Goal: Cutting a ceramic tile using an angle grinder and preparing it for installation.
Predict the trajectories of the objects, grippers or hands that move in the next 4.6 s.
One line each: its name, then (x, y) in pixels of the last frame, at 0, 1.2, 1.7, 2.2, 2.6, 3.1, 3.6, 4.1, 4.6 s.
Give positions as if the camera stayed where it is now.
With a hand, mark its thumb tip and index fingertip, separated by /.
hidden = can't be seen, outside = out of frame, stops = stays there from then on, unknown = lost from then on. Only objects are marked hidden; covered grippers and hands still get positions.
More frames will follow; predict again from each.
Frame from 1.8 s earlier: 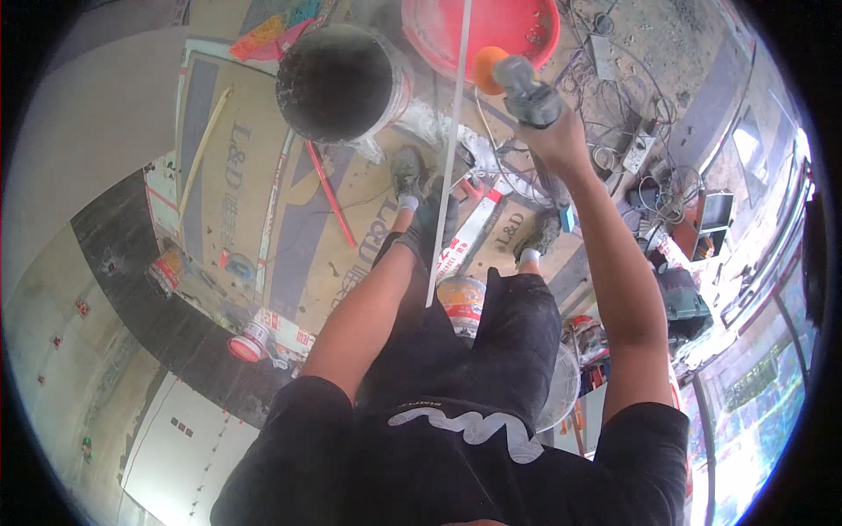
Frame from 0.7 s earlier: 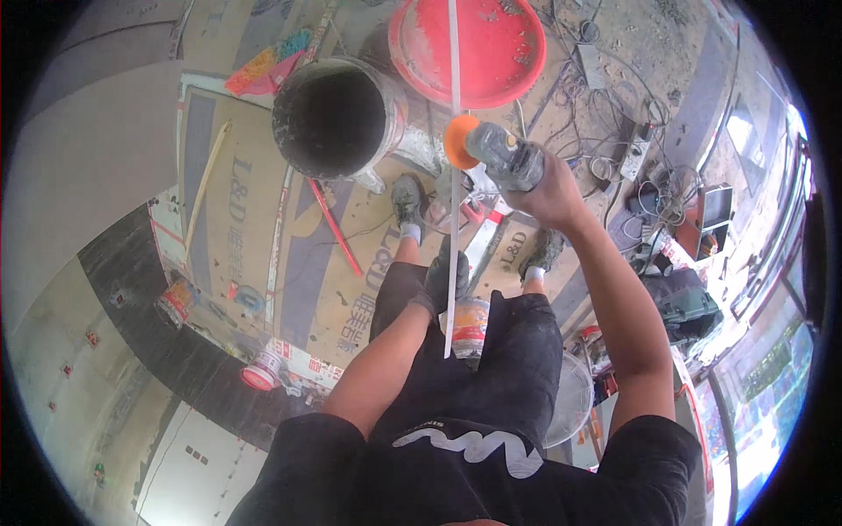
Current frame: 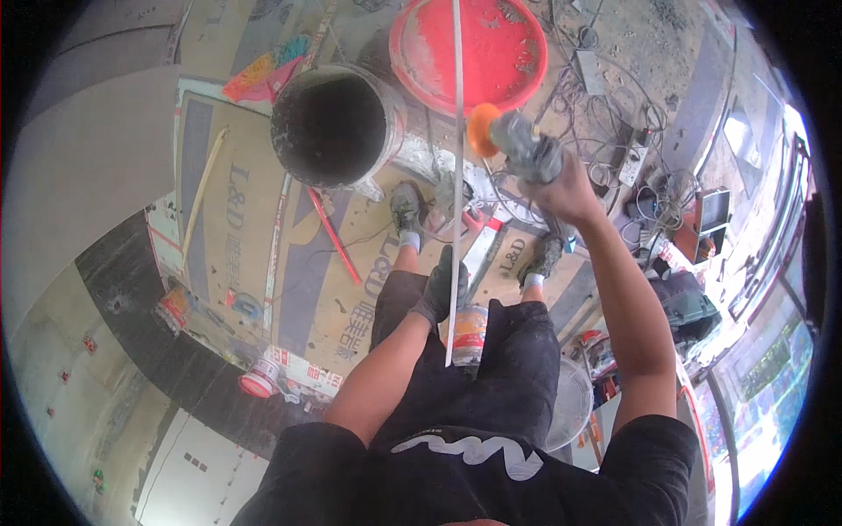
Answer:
long narrow light-grey tile strip: (459, 168) (461, 166) (454, 164) (449, 167) (442, 160) (442, 142) (477, 107) (476, 93) (476, 137)
angle grinder with orange pad: (529, 151) (543, 182) (517, 177) (515, 137) (512, 205) (570, 227) (598, 258) (607, 271) (608, 275)
left hand: (431, 232)/(443, 259) (459, 289)/(453, 289) (445, 268)/(443, 293) (438, 265)/(429, 279) (426, 262)/(421, 253) (446, 207)/(437, 227) (483, 163)/(496, 195) (494, 237)/(500, 263) (476, 295)/(478, 301)
right hand: (507, 208)/(513, 182) (516, 189)/(521, 163) (521, 108)/(523, 93) (519, 233)/(521, 215) (508, 224)/(513, 205) (539, 95)/(542, 72) (579, 163)/(584, 137) (609, 247)/(613, 233) (590, 327)/(592, 317)

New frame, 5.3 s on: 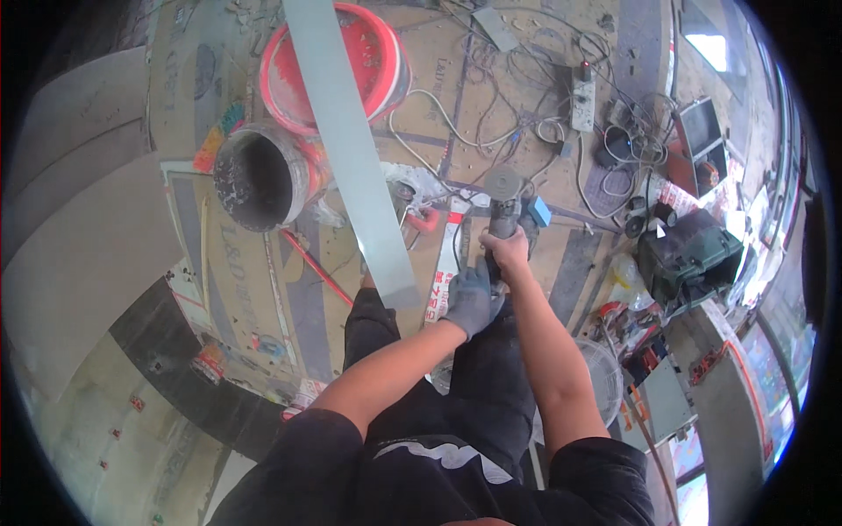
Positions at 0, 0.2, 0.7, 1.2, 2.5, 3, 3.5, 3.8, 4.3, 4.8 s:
long narrow light-grey tile strip: (349, 147) (349, 147) (345, 141) (345, 137) (148, 381) (92, 352) (52, 259) (38, 246) hidden hidden
angle grinder with orange pad: (501, 221) (485, 195) (444, 122) (445, 128) hidden hidden hidden hidden hidden hidden
left hand: (598, 390)/(609, 357) (562, 320)/(566, 293) (462, 232)/(466, 228) (423, 267)/(415, 252) (101, 420)/(99, 414) (108, 418)/(118, 404) (52, 346)/(57, 340) (32, 324)/(35, 324) unknown
right hand: (616, 336)/(627, 327) (572, 255)/(585, 246) (458, 191)/(458, 193) (435, 192)/(450, 179) (128, 379)/(129, 349) (93, 340)/(76, 313) (52, 231)/(65, 230) unknown

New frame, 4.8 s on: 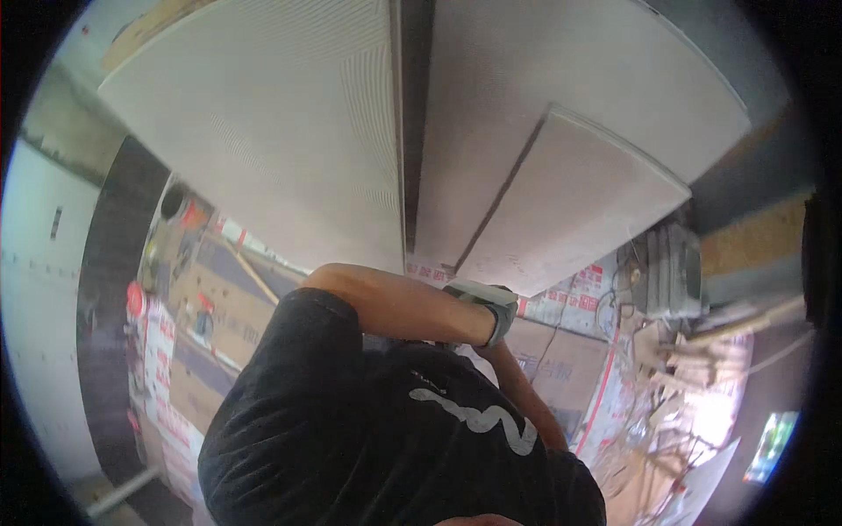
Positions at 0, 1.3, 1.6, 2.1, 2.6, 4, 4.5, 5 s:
long narrow light-grey tile strip: (480, 293) (457, 247) (460, 246) (472, 233) (458, 225) (443, 220) stops
left hand: (490, 360)/(486, 350) (523, 278)/(517, 263) (420, 338)/(412, 340) (483, 369)/(479, 371) (436, 262)/(448, 250) (409, 254)/(425, 238) (412, 250)/(427, 237) (414, 249)/(429, 239)
right hand: (550, 361)/(526, 347) (482, 261)/(474, 253) (450, 223)/(440, 215) (465, 204)/(458, 199) (461, 215)/(458, 208) (453, 217)/(444, 205) (459, 209)/(451, 196) (458, 204)/(453, 191)

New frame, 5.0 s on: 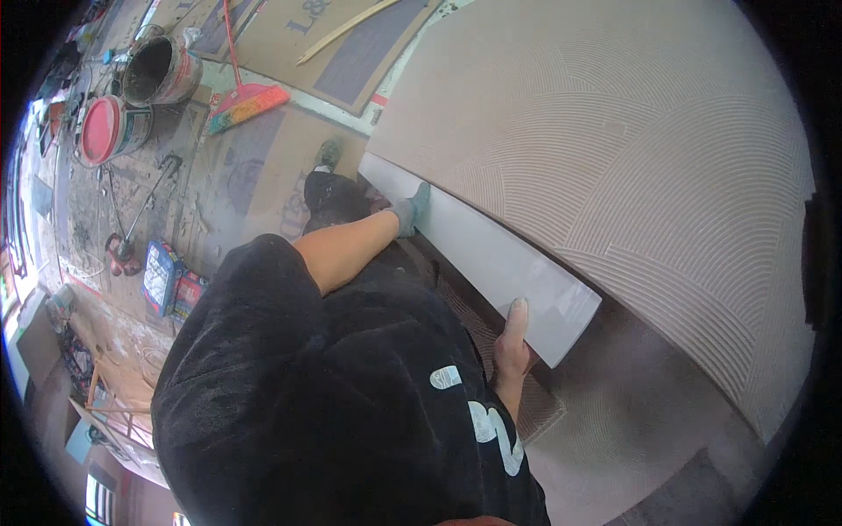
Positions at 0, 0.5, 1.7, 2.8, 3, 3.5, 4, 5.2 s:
left hand: (426, 191)/(432, 209) (435, 198)/(439, 214) (435, 235)/(428, 231) (403, 231)/(407, 218) (432, 225)/(429, 220) (437, 197)/(441, 205) (396, 212)/(398, 210) (397, 218)/(395, 214)
right hand: (521, 308)/(528, 295) (525, 311)/(528, 300) (516, 307)/(529, 296) (515, 303)/(522, 292) (536, 303)/(542, 293) (552, 291)/(572, 281) (508, 275)/(525, 263) (514, 288)/(537, 276)

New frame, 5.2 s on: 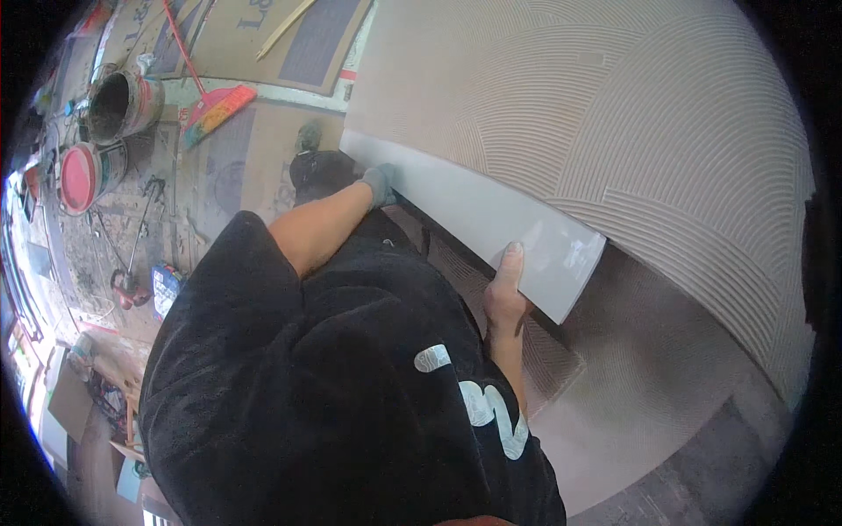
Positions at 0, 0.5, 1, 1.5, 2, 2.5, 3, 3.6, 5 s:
long narrow light-grey tile strip: (474, 214) (460, 207) (438, 181) (457, 300) (454, 327) (447, 323) (447, 323) hidden hidden
left hand: (388, 195)/(386, 190) (395, 182)/(394, 164) (490, 215)/(500, 210) (410, 87)/(401, 82) (153, 192)/(148, 195) (289, 220)/(286, 221) (137, 271)/(141, 271) (143, 360)/(148, 358) (82, 366)/(84, 361)
right hand: (512, 257)/(536, 240) (533, 295)/(554, 276) (547, 389)/(551, 388) (479, 392)/(481, 382) (451, 331)/(452, 320) (524, 405)/(527, 393) (558, 185)/(546, 145) (118, 206)/(130, 191) (23, 254)/(27, 247)

